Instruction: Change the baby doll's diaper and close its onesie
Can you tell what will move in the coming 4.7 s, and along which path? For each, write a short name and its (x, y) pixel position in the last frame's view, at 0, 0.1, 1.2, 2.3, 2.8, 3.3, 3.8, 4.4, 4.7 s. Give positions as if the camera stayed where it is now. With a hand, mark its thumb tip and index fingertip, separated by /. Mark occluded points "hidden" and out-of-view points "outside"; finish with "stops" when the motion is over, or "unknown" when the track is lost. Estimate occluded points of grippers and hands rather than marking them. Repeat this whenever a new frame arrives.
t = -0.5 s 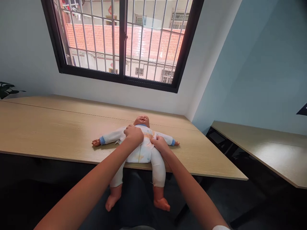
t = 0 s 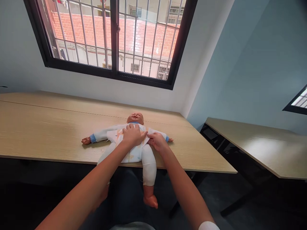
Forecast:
left hand: (147, 131)/(138, 128) (147, 131)/(138, 128) (148, 138)/(139, 127) (149, 140)/(151, 141) (149, 140)/(149, 142) (149, 142)/(150, 138) (149, 140)/(149, 134) (143, 135)/(147, 130) (129, 130)/(129, 123)

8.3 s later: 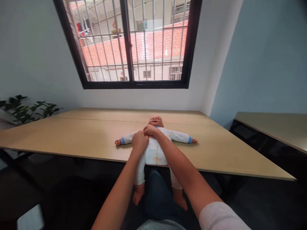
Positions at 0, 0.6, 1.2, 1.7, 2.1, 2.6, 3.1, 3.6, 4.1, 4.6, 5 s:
left hand: (147, 136)/(147, 137) (153, 139)/(153, 142) (153, 141)/(150, 142) (153, 141)/(150, 142) (155, 142)/(151, 141) (144, 149)/(146, 145) (150, 143)/(146, 136) (151, 140)/(145, 134) (148, 143)/(145, 135) (151, 142)/(149, 137) (154, 143)/(151, 135)

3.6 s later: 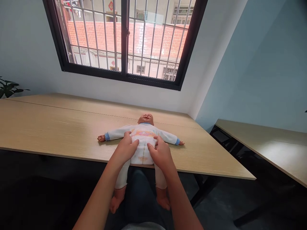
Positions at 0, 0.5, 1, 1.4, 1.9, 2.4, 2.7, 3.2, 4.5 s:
baby doll in white onesie: (144, 134) (144, 134) (144, 134) (144, 134) (144, 134) (144, 134) (144, 134) (144, 134) (143, 144)
white patterned diaper: (143, 148) (144, 148) (144, 148) (144, 148) (144, 147) (144, 147) (144, 146) (144, 147) (143, 162)
left hand: (140, 139)/(133, 132) (136, 142)/(133, 133) (140, 142)/(137, 135) (142, 142)/(140, 134) (134, 145)/(131, 133) (139, 154)/(136, 143) (139, 150)/(136, 143) (141, 160)/(136, 145) (132, 149)/(127, 159)
right hand: (151, 143)/(154, 138) (153, 142)/(155, 139) (151, 144)/(154, 141) (149, 142)/(153, 136) (154, 151)/(155, 143) (141, 161)/(152, 147) (144, 155)/(147, 149) (139, 166)/(142, 171) (160, 170)/(157, 161)

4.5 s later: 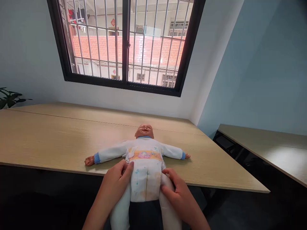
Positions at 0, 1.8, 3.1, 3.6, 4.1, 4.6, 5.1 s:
left hand: (133, 160)/(128, 172) (134, 151)/(129, 157) (131, 152)/(128, 157) (130, 154)/(127, 158) unknown
right hand: (164, 184)/(160, 174) (137, 161)/(133, 160) (137, 160)/(133, 159) (137, 161)/(133, 162) (137, 162)/(131, 159) (133, 159)/(132, 160) (133, 160)/(132, 159)

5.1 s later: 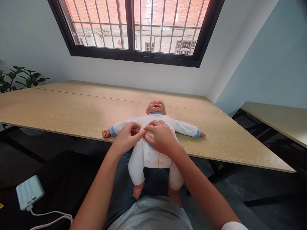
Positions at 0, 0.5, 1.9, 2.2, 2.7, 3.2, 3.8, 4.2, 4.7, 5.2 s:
left hand: (145, 130)/(142, 129) (145, 136)/(145, 128) (136, 126)/(134, 129) (136, 126)/(134, 129) (139, 126)/(137, 129) unknown
right hand: (146, 133)/(145, 132) (147, 134)/(145, 131) (148, 132)/(144, 132) (149, 132)/(145, 132) (148, 132)/(146, 131) (177, 134)/(177, 133) (174, 131)/(175, 137) (179, 132)/(180, 137) (185, 135)/(184, 139) (170, 130)/(172, 122)

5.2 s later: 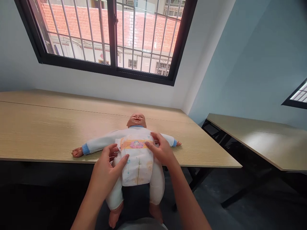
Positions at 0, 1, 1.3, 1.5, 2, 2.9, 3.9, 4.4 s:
white patterned diaper: (136, 162) (144, 168) (145, 170) (145, 169) (145, 169) (144, 190) hidden hidden
left hand: (128, 154)/(119, 145) (131, 161)/(134, 152) (144, 180)/(144, 167) (143, 181)/(146, 176) (143, 180)/(146, 186) (138, 198)/(144, 186) unknown
right hand: (148, 143)/(150, 135) (164, 153)/(161, 149) (159, 157)/(155, 146) (159, 153)/(154, 149) (161, 149)/(160, 151) (161, 149)/(161, 150) (150, 148)/(149, 147) (147, 144)/(147, 145)

